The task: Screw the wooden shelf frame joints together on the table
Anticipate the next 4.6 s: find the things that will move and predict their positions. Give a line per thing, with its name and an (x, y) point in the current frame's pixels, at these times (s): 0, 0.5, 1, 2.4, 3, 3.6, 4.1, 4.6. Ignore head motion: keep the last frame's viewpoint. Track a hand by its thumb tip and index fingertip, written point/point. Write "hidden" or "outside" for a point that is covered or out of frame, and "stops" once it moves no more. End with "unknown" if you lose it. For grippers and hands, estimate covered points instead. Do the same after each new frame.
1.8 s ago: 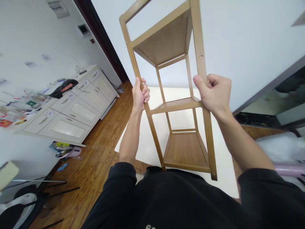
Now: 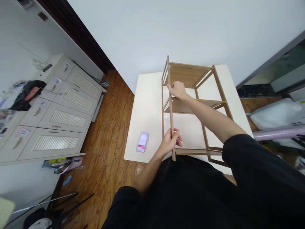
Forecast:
small clear plastic bag: hidden hidden hidden (229, 134) (199, 123) (185, 127) stops
left hand: (180, 129)/(178, 130) (168, 135)/(169, 136) (165, 121)/(160, 116) (165, 118)/(161, 113) (191, 126)/(189, 121) (180, 125)/(183, 128) (182, 127)/(182, 129) (185, 130)/(186, 131)
right hand: (169, 85)/(171, 90) (198, 116)/(199, 108) (169, 113)/(170, 108) (224, 129)/(223, 134) (201, 120)/(207, 127) (189, 131)/(189, 132) (191, 129)/(191, 128) (186, 131)/(187, 132)

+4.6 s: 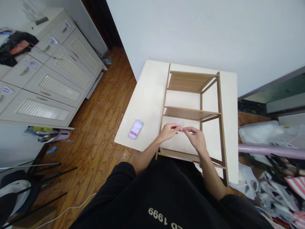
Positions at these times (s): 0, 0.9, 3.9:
small clear plastic bag: (183, 127) (185, 127) (212, 131)
left hand: (182, 127)/(183, 129) (182, 124)/(181, 125) (148, 111)/(150, 111)
right hand: (183, 128)/(183, 130) (194, 125)/(190, 126) (218, 132)/(223, 139)

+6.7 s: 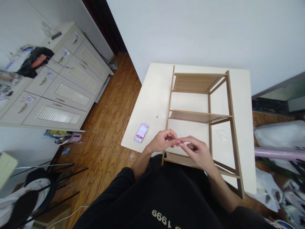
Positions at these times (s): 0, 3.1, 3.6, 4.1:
wooden three-tier shelf: (200, 118) (200, 111) (200, 107) (193, 100)
left hand: (179, 141)/(175, 139) (176, 66)/(176, 66) (147, 65)/(143, 68) (131, 128)/(128, 128)
right hand: (181, 143)/(179, 140) (217, 157)/(212, 161) unknown

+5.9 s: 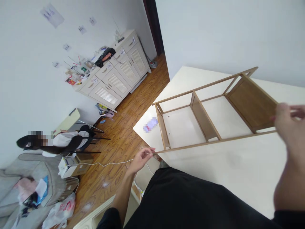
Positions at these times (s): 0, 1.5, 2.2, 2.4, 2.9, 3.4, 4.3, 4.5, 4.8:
left hand: (153, 153)/(152, 153) (163, 147)/(169, 147) (166, 148)/(168, 149) (166, 148)/(168, 149) (166, 147)/(168, 147) (167, 147)/(168, 148) (168, 152)/(172, 152) stops
right hand: (279, 104)/(275, 110) (169, 156)/(169, 155) (168, 153)/(168, 153) stops

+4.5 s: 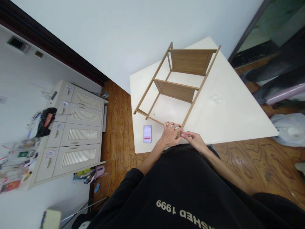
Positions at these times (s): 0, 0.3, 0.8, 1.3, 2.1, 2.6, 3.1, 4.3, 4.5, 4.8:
left hand: (181, 135)/(182, 132) (181, 135)/(182, 132) (181, 134)/(182, 133) (180, 134)/(182, 133) (180, 134)/(182, 133) (180, 134)/(182, 133) (180, 134)/(182, 133) (180, 135)/(181, 134) (180, 134)/(182, 133) (174, 132)/(179, 129)
right hand: (182, 134)/(180, 134) (182, 133)/(180, 134) (182, 134)/(183, 136) (182, 134)/(182, 137) (185, 139)/(188, 143) (184, 134)/(185, 136) (182, 135)/(181, 136) stops

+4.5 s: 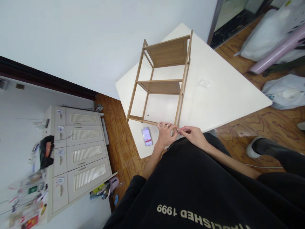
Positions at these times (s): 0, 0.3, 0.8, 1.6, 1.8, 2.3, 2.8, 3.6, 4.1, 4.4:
left hand: (175, 130)/(177, 129) (169, 130)/(173, 125) (172, 129)/(173, 128) (171, 129)/(173, 129) (171, 129)/(173, 129) (171, 129)/(173, 129) (171, 129)/(173, 129) (173, 133)/(177, 128) stops

